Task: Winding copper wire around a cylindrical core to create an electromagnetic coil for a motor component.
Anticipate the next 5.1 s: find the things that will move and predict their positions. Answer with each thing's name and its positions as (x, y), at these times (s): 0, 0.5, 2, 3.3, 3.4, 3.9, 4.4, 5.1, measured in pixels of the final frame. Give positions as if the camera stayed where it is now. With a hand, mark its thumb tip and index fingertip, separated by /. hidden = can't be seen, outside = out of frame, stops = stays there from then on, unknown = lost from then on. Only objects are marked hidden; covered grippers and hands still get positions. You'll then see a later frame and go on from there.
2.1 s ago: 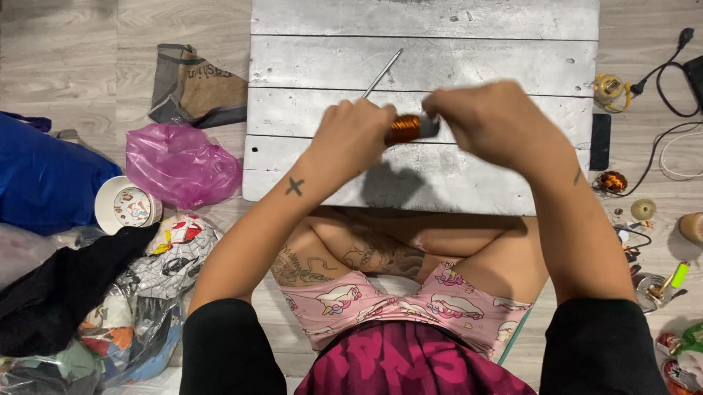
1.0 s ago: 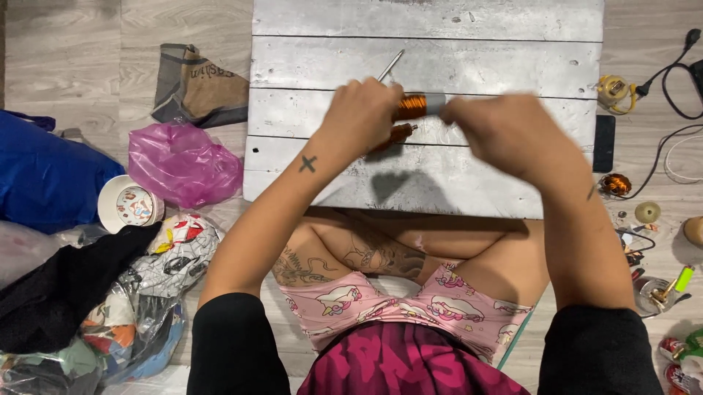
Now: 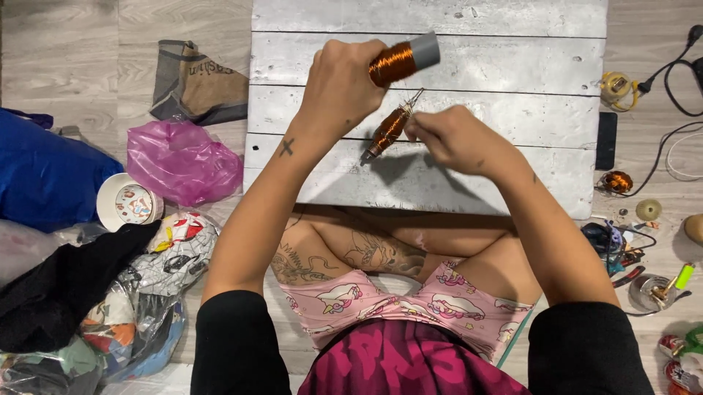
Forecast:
gray plastic tube wound with copper wire: (389, 66) (409, 111) (419, 70) (403, 46) (404, 47) (393, 50) (411, 77) (400, 66)
left hand: (379, 72)/(383, 70) (392, 114)/(392, 106) (392, 67)/(395, 55) (384, 52)/(386, 40) (384, 51)/(384, 44) (382, 60)/(380, 47) (428, 90)/(421, 53) (420, 66)/(408, 38)
right hand: (416, 135)/(413, 140) (434, 70)/(429, 79) (471, 57)/(457, 71) (454, 65)/(445, 71) (448, 69)/(439, 74) (437, 60)/(431, 69) (438, 48)/(438, 44) (383, 235)/(382, 231)

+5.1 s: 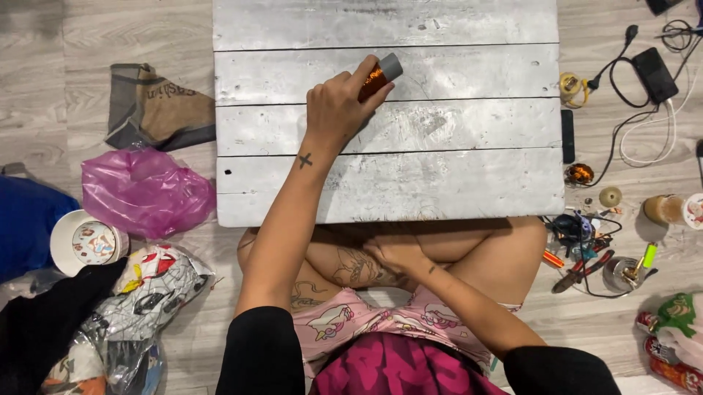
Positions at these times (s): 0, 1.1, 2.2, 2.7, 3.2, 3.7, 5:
gray plastic tube wound with copper wire: (370, 84) (372, 81) outside (358, 51) (377, 99) (422, 193) (389, 168)
motor armature with copper windings: hidden hidden outside (489, 5) stops
left hand: (390, 83)/(375, 57) (394, 80)/(379, 53) outside (376, 54)/(355, 22) (390, 109)/(375, 72) (441, 215)/(427, 168) (367, 162)/(373, 165)
right hand: (369, 250)/(367, 246) (395, 233)/(404, 239) (471, 42)/(446, 0) (607, 140)/(589, 130) (446, 120)/(444, 113) (440, 122)/(427, 121) (424, 222)/(418, 209)

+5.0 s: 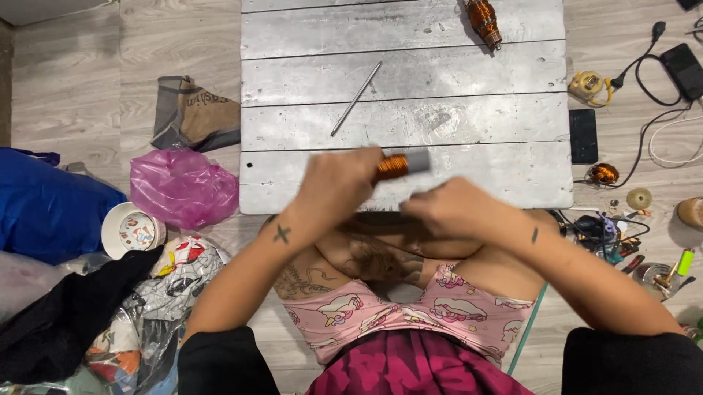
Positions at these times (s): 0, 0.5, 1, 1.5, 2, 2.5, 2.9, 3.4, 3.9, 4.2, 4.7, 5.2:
gray plastic tube wound with copper wire: (386, 168) (385, 153) (384, 174) (369, 132) (405, 192) (396, 184) (363, 138) (383, 175) (383, 162) (397, 165) (392, 155) (391, 159)
left hand: (365, 162)/(371, 165) (363, 156)/(383, 141) (371, 177)/(378, 171) (347, 133)/(356, 129) (380, 184)/(392, 181) (379, 187)/(380, 178) (343, 137)/(347, 142) (361, 171)/(368, 167) (366, 158)/(368, 158) (375, 161)/(380, 162) (370, 152)/(380, 150) (381, 162)/(390, 152)
right hand: (423, 223)/(417, 209) (422, 196)/(410, 190) (454, 154)/(433, 159) (427, 242)/(412, 228) (427, 150)/(409, 141) (446, 134)/(420, 129) (418, 242)/(403, 220) (417, 234)/(408, 240) (414, 236)/(406, 222) (438, 187)/(436, 177) (434, 168)/(434, 165) (421, 149)/(412, 155)

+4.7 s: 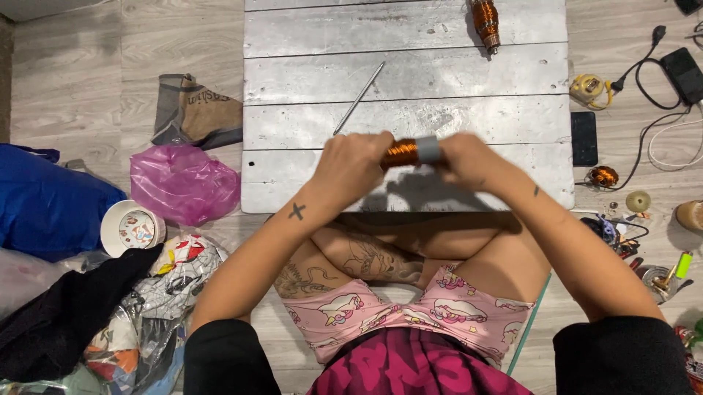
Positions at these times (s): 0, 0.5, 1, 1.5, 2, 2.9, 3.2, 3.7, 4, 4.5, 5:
gray plastic tube wound with copper wire: (395, 153) (395, 157) (397, 158) (401, 160) (395, 142) (400, 114) (412, 96) (415, 87) (414, 75) (407, 82) (407, 77)
left hand: (374, 149)/(384, 147) (384, 160)/(394, 150) (380, 163)/(397, 150) (378, 162)/(400, 152) (373, 143)/(381, 133) (463, 299)/(465, 286) (551, 344)/(551, 345) (505, 196)/(536, 178) (419, 95)/(435, 58) (407, 96)/(422, 63) (421, 96)/(434, 54)
right hand: (437, 167)/(437, 163) (425, 147)/(416, 153) (430, 143)/(423, 144) (431, 140)/(432, 148) (419, 126)/(422, 127) (410, 133)/(410, 120) (411, 113)/(419, 93) (427, 105)/(425, 83) (432, 97)/(441, 89) (440, 86)/(437, 87) (435, 65)/(435, 60)

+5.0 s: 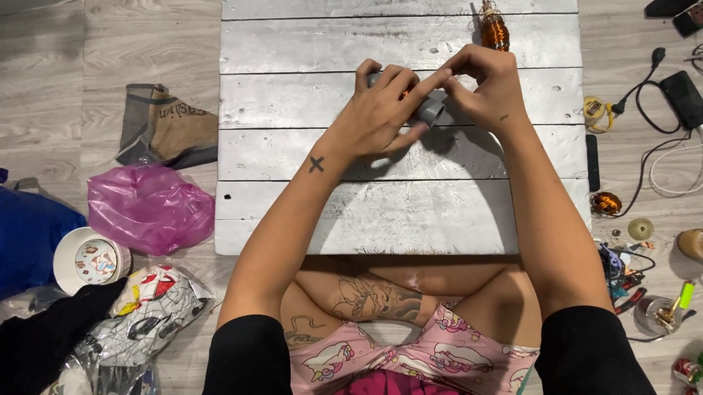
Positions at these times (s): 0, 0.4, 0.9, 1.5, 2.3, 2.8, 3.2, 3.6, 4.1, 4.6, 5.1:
gray plastic tube wound with copper wire: (408, 95) (366, 58) (356, 63) (368, 79) (366, 74) (359, 71) (355, 68) (355, 69) (366, 83) (349, 72) (257, 37)
left hand: (422, 117)/(440, 71) (384, 73)/(387, 47) (381, 69)/(387, 51) (406, 84)/(389, 69) (403, 81)/(390, 66) (397, 72)/(379, 61) (394, 68)/(375, 54) (391, 68)/(376, 53) (396, 89)/(385, 70) (380, 75)/(367, 58) (281, 21)/(263, 16)
right hand: (440, 82)/(441, 77) (422, 90)/(427, 48) (416, 86)/(414, 80) (422, 89)/(416, 74) (421, 89)/(438, 95) (432, 92)/(442, 96) (434, 90)/(419, 75) (426, 83)/(428, 69) (421, 76)/(428, 57) (470, 51)/(450, 40) (551, 11)/outside

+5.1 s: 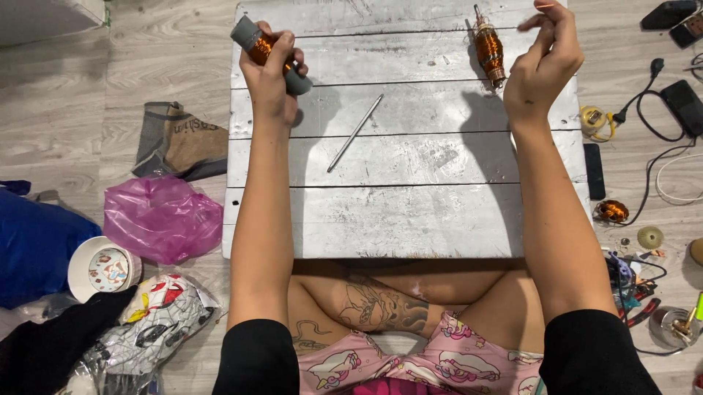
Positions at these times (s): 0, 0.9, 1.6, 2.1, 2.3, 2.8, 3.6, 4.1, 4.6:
gray plastic tube wound with copper wire: (267, 54) (329, 72) (356, 88) (356, 86) (360, 88) (374, 96) (366, 92) (359, 89) (369, 96)
left hand: (290, 39)/(273, 35) (363, 68)/(348, 56) (391, 86)/(375, 81) (390, 86)/(375, 77) (394, 91)/(380, 82) (406, 103)/(394, 89) (400, 94)/(389, 84) (392, 90)/(381, 78) (399, 98)/(387, 89)
right hand: (545, 25)/(533, 2) (445, 77)/(451, 52) (439, 81)/(432, 71) (432, 90)/(424, 70) (421, 102)/(421, 70) (437, 71)/(429, 73) (440, 81)/(438, 47) (416, 105)/(423, 63) (426, 88)/(429, 75)

